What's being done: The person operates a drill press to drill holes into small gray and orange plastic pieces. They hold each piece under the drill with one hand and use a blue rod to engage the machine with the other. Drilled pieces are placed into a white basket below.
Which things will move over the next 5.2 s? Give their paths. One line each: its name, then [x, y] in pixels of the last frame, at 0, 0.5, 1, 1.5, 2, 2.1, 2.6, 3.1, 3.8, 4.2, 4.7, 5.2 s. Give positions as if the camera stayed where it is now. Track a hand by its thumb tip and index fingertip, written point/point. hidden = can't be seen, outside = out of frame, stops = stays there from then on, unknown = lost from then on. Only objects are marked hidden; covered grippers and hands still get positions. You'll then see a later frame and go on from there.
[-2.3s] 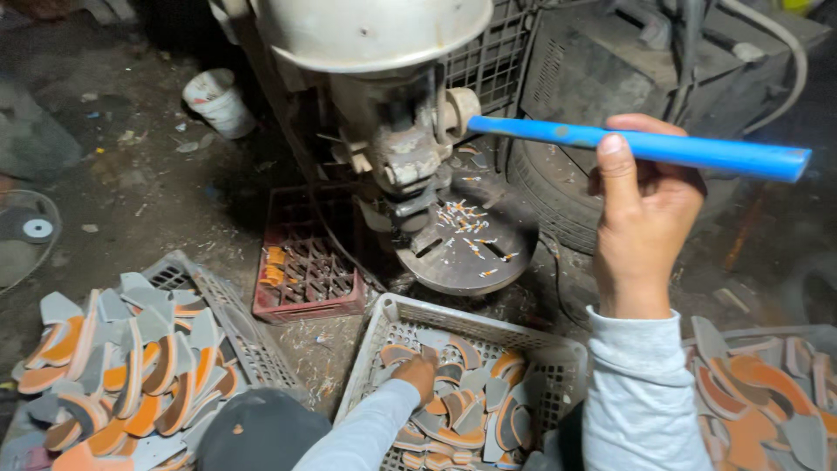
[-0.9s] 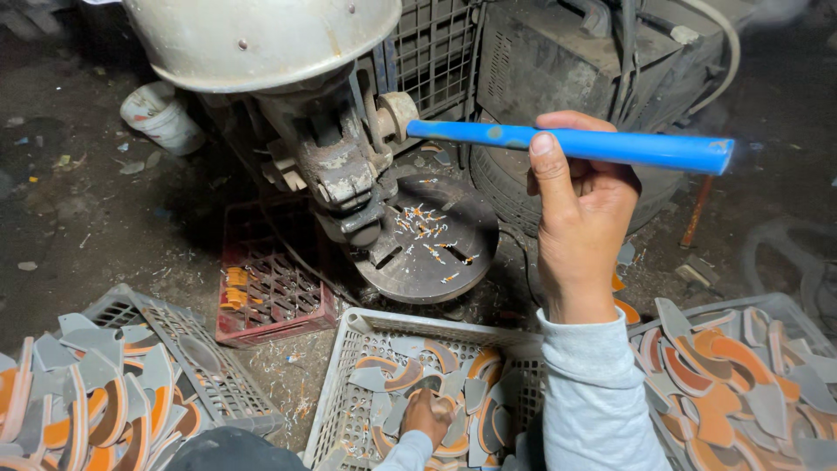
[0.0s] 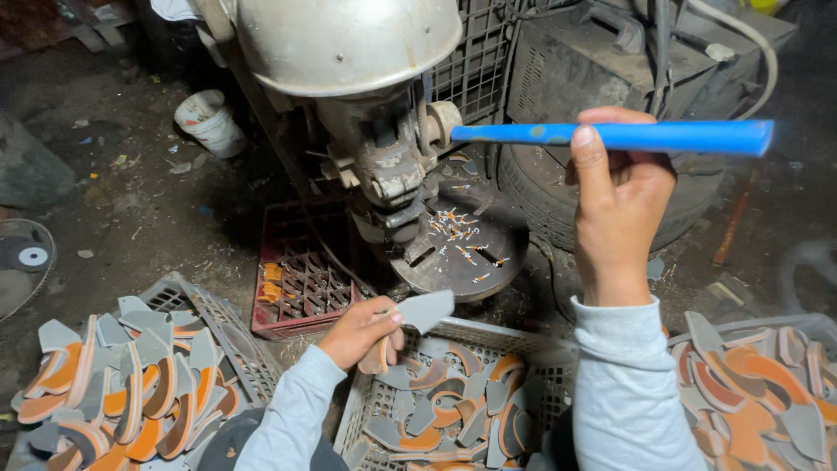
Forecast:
blue drill press lever: [612, 136] [567, 60] [567, 73] [569, 107] [571, 124] [569, 124] [570, 131] [584, 176] [511, 229] [593, 129] [570, 83] [568, 111]
gray and orange plastic piece: [413, 315] [390, 292] [385, 288] [384, 287] [385, 289] [385, 287] [385, 288] [387, 287] [389, 283] [393, 289] [403, 276] [402, 275]
left hand: [399, 318]/[402, 326] [378, 291]/[388, 293] [373, 287]/[384, 282] [372, 286]/[382, 281] [373, 287]/[383, 283] [373, 287]/[382, 283] [373, 287]/[383, 284] [375, 287]/[385, 284] [377, 283]/[385, 297] [378, 286]/[389, 293] [388, 279]/[397, 288] [389, 278]/[398, 288]
right hand: [577, 133]/[591, 124] [556, 48]/[562, 50] [553, 59]/[563, 62] [561, 93]/[572, 90] [562, 113]/[574, 113] [562, 114]/[575, 110] [563, 121]/[575, 122] [578, 172]/[583, 164] [537, 256]/[537, 246] [587, 120]/[583, 123] [564, 62]/[570, 72] [566, 97]/[571, 104]

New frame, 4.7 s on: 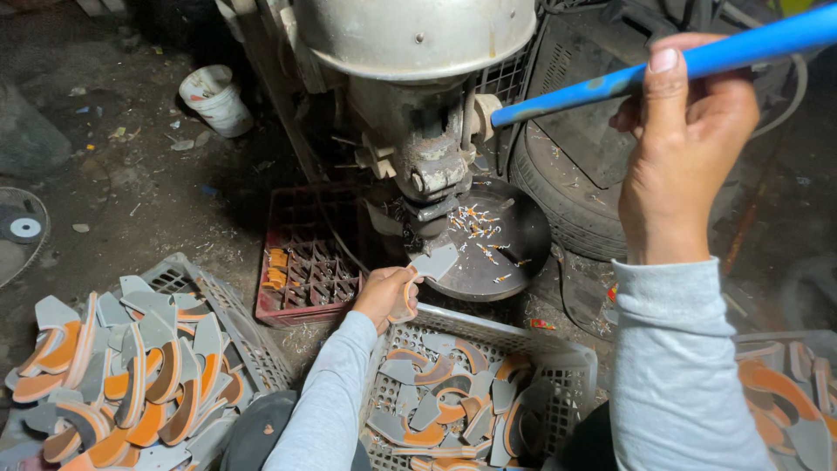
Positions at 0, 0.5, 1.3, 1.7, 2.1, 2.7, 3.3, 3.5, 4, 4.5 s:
blue drill press lever: [664, 73] [657, 104] [657, 181] [566, 230] [548, 230] [666, 68] [665, 101] [671, 120] [673, 131] [664, 158]
right hand: [664, 49]/[663, 62] [661, 89]/[658, 97] [663, 178]/[659, 172] [593, 258]/[597, 244] [570, 258]/[574, 240] [667, 51]/[665, 57] [668, 89]/[665, 89] [659, 116]/[663, 108] [659, 128]/[665, 121] [661, 155]/[661, 151]

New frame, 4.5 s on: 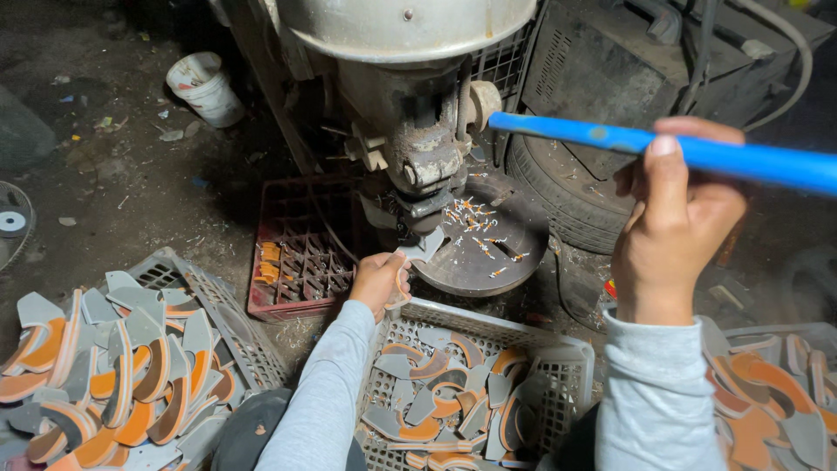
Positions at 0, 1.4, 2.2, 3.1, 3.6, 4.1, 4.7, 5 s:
blue drill press lever: [667, 147] [618, 31] [649, 101] [703, 122] [703, 121] [705, 114] [680, 49] [660, 59]
gray and orange plastic piece: [416, 253] [413, 319] [124, 335] hidden hidden hidden hidden hidden
gray and orange plastic piece: hidden hidden hidden hidden hidden [461, 418] [404, 284] [399, 277]
left hand: [401, 252]/[408, 266] [400, 325]/[398, 331] [155, 337]/[147, 332] [473, 399]/[466, 388] [470, 396]/[477, 386] [442, 431]/[447, 423] [398, 280]/[404, 287] [394, 275]/[401, 279]
right hand: [665, 143]/[665, 138] outside/[645, 2] [671, 89]/[679, 87] [670, 119]/[680, 106] [675, 116]/[682, 104] [678, 107]/[683, 105] [672, 33]/[669, 45] [668, 39]/[669, 49]

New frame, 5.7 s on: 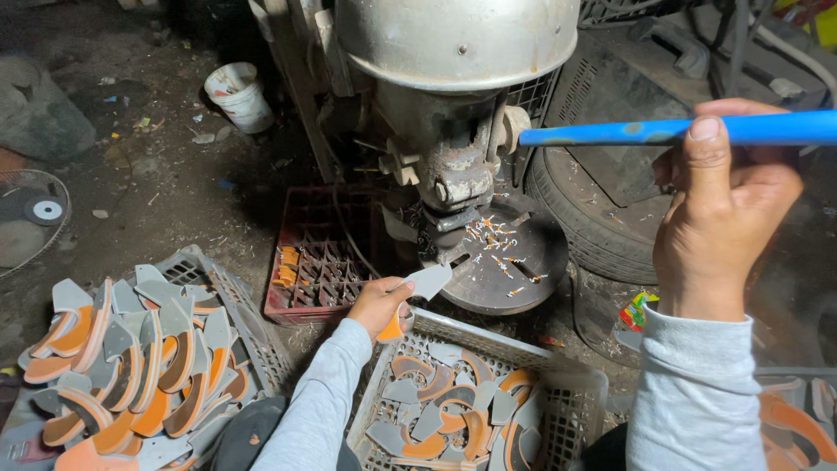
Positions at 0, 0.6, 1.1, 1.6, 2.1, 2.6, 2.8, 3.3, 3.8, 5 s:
blue drill press lever: [691, 132] [697, 138] [692, 148] [689, 182] [607, 245] [565, 239] [604, 239] [662, 42] [717, 101] [711, 143]
gray and orange plastic piece: [416, 289] [416, 287] [416, 288] [418, 287] [417, 288] [417, 288] [417, 284] [432, 280] [435, 277] [438, 276]
left hand: [412, 285]/[417, 288] [411, 285]/[416, 288] [410, 284]/[417, 288] [412, 283]/[418, 288] [412, 284]/[415, 299] [415, 285]/[412, 301] [413, 283]/[413, 297] [421, 279]/[429, 289] [429, 277]/[432, 290] [429, 274]/[433, 289]
right hand: [701, 126]/[705, 125] [701, 131]/[705, 130] [702, 139]/[706, 143] [702, 184]/[704, 179] [635, 268]/[640, 256] [585, 276]/[592, 260] [626, 262]/[632, 243] outside/[707, 13] [699, 92]/[702, 88] [697, 142]/[710, 129]

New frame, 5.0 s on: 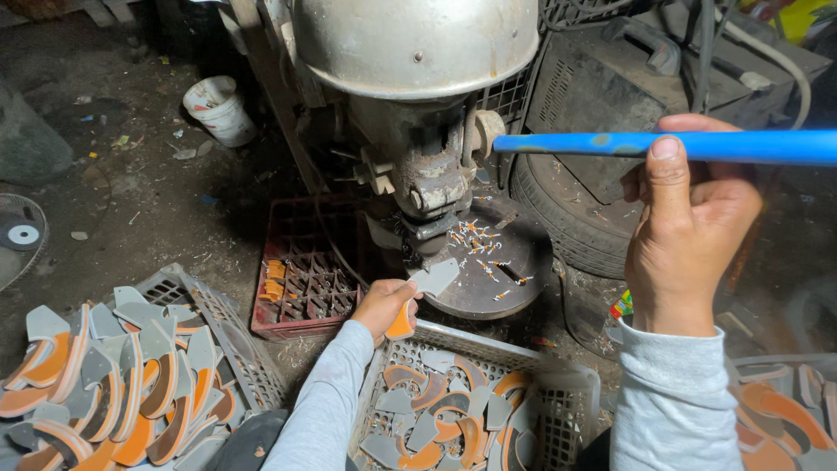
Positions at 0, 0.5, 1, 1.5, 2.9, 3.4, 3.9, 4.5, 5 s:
blue drill press lever: [674, 145] [640, 223] [546, 242] [639, 64] [657, 124] [656, 161] [568, 244] [696, 147] [692, 144]
gray and orange plastic piece: [424, 285] [424, 285] [426, 284] [422, 282] [416, 276] [418, 278] [418, 275] [421, 277] [423, 366]
left hand: [414, 283]/[419, 298] [414, 282]/[420, 297] [414, 282]/[417, 296] [412, 279]/[420, 294] [407, 272]/[414, 289] [407, 274]/[414, 290] [409, 272]/[414, 288] [409, 275]/[413, 291] [410, 377]/[411, 377]
right hand: [660, 145]/[673, 132] [650, 227]/[649, 220] [571, 272]/[574, 259] [670, 22]/[665, 44] [660, 113]/[661, 116] [666, 156]/[671, 154] [597, 276]/[601, 267] [690, 152]/[677, 141] [679, 140]/[673, 134]

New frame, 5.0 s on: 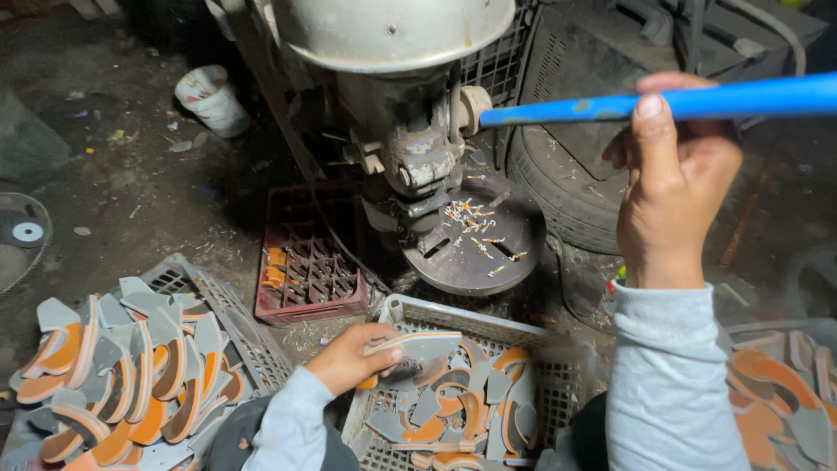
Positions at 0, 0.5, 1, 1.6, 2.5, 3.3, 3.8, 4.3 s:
blue drill press lever: [662, 106] [671, 127] [674, 135] [665, 136] [656, 124] [658, 118] [654, 116] [650, 124]
gray and orange plastic piece: [413, 344] [211, 343] hidden hidden hidden hidden hidden hidden
gray and orange plastic piece: hidden hidden hidden [436, 384] [397, 276] stops
left hand: [400, 356]/[402, 356] [232, 346]/[230, 336] [468, 451]/[471, 441] [426, 365]/[428, 360] [385, 275]/[393, 284] stops
right hand: [648, 101]/[643, 97] [650, 125]/[651, 117] [651, 132]/[654, 118] [647, 131]/[650, 114] [638, 118]/[640, 109] [641, 113]/[641, 105] [643, 113]/[643, 105] [645, 123]/[647, 116]

